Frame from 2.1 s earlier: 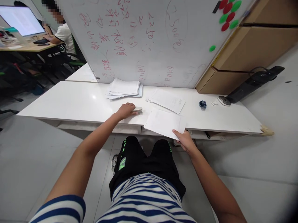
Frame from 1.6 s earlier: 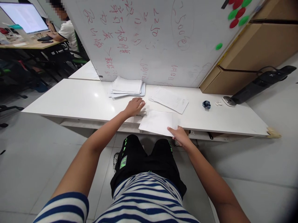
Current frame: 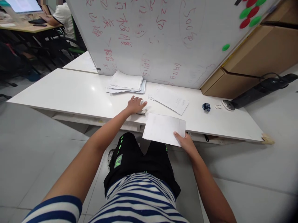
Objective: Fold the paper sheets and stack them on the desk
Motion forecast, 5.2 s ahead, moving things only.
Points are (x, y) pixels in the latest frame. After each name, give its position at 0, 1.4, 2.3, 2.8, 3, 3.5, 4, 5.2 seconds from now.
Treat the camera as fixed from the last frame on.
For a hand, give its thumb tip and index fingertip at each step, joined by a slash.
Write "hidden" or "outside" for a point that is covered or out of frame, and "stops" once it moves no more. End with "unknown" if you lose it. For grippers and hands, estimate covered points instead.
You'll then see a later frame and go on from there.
set of white paper sheets: (164, 129) hidden (126, 81) stops
left hand: (146, 103)/(143, 100) (146, 105)/(142, 103) (136, 98)/(134, 100) (137, 98)/(135, 102) (139, 97)/(137, 100) (168, 108)/(169, 102) (168, 105)/(169, 107) (167, 96)/(160, 88)

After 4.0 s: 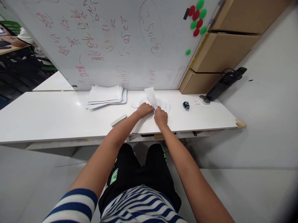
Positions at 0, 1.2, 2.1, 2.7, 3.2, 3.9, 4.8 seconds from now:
set of white sheets with printed table: (150, 107) (149, 106) (144, 120) (140, 111) (138, 115) (140, 117) (141, 120)
left hand: (152, 111)/(153, 112) (144, 105)/(138, 97) (139, 115)/(139, 112) (136, 109)/(135, 108) (134, 111)/(130, 106) (136, 115)/(133, 111) (136, 114)/(132, 108)
right hand: (157, 110)/(158, 108) (159, 112)/(157, 108) (151, 117)/(151, 115) (149, 116)/(149, 114) (145, 119)/(151, 111) (147, 117)/(153, 109) (148, 118)/(151, 113)

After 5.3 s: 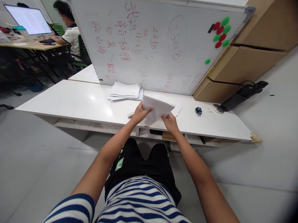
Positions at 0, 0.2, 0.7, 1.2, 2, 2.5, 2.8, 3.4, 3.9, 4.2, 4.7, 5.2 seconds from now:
beige stapler: (132, 115) (132, 115) (132, 115) (132, 115) (132, 115) (137, 111) stops
set of white sheets with printed table: (157, 110) (156, 110) (159, 125) (157, 132) (161, 116) (164, 121) (159, 117) (158, 119) (153, 118) stops
left hand: (153, 107)/(149, 102) (153, 106)/(150, 103) (147, 121)/(145, 120) (149, 132)/(149, 133) (154, 118)/(154, 116) (136, 105)/(132, 103) (139, 107)/(136, 102) stops
right hand: (162, 114)/(162, 111) (167, 114)/(164, 110) (164, 135)/(161, 128) (163, 143)/(164, 138) (168, 120)/(168, 119) (172, 126)/(172, 125) (166, 121)/(166, 120) (166, 122)/(166, 121) (161, 121)/(161, 120) (158, 122)/(158, 121) (159, 122)/(159, 121) (160, 123)/(161, 122)

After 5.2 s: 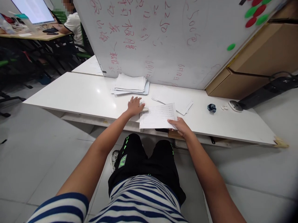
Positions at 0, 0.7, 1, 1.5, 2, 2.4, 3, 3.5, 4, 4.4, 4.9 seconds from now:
set of white sheets with printed table: (158, 116) (166, 122) (170, 126) (162, 97) (131, 85) stops
set of white paper sheets: (175, 101) (175, 101) (175, 101) (175, 101) (175, 101) (175, 101) (174, 100) (173, 103) (173, 103) (173, 101) (163, 120)
left hand: (144, 104)/(141, 99) (144, 104)/(142, 100) (144, 104)/(142, 100) (146, 105)/(142, 101) (145, 106)/(143, 104) (145, 105)/(143, 103) (140, 102)/(140, 103) (140, 102)/(140, 105) (140, 102)/(140, 105) (140, 102)/(140, 105) (137, 108)/(139, 110)

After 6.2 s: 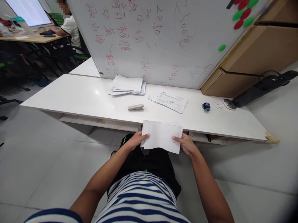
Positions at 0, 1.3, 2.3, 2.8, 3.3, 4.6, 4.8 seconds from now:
set of white paper sheets: (162, 136) (163, 115) (162, 119) (155, 112) (150, 113) stops
left hand: (151, 134)/(151, 135) (152, 113)/(152, 113) (140, 97)/(141, 98) (141, 99)/(138, 96) stops
right hand: (173, 137)/(172, 132) (168, 118)/(171, 114) (170, 125)/(171, 124) (163, 117)/(163, 116) (159, 118)/(159, 115) stops

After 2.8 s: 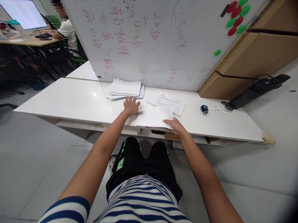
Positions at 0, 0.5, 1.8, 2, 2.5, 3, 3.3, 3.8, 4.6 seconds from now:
set of white paper sheets: (155, 116) (149, 117) (150, 117) (151, 117) (151, 117) (164, 129) (166, 130) (163, 130) (153, 102)
left hand: (140, 102)/(137, 99) (140, 103)/(138, 101) (141, 104)/(138, 101) (141, 104)/(138, 101) (144, 103)/(138, 100) (141, 101)/(138, 100) (141, 101)/(138, 101) (141, 102)/(138, 101) (142, 108)/(139, 101)
right hand: (163, 121)/(162, 119) (158, 121)/(158, 119) (159, 121)/(159, 119) (159, 122)/(160, 119) (159, 122)/(160, 120) (173, 134)/(175, 133) (175, 134)/(176, 133) (172, 135)/(173, 132) (162, 109)/(167, 108)

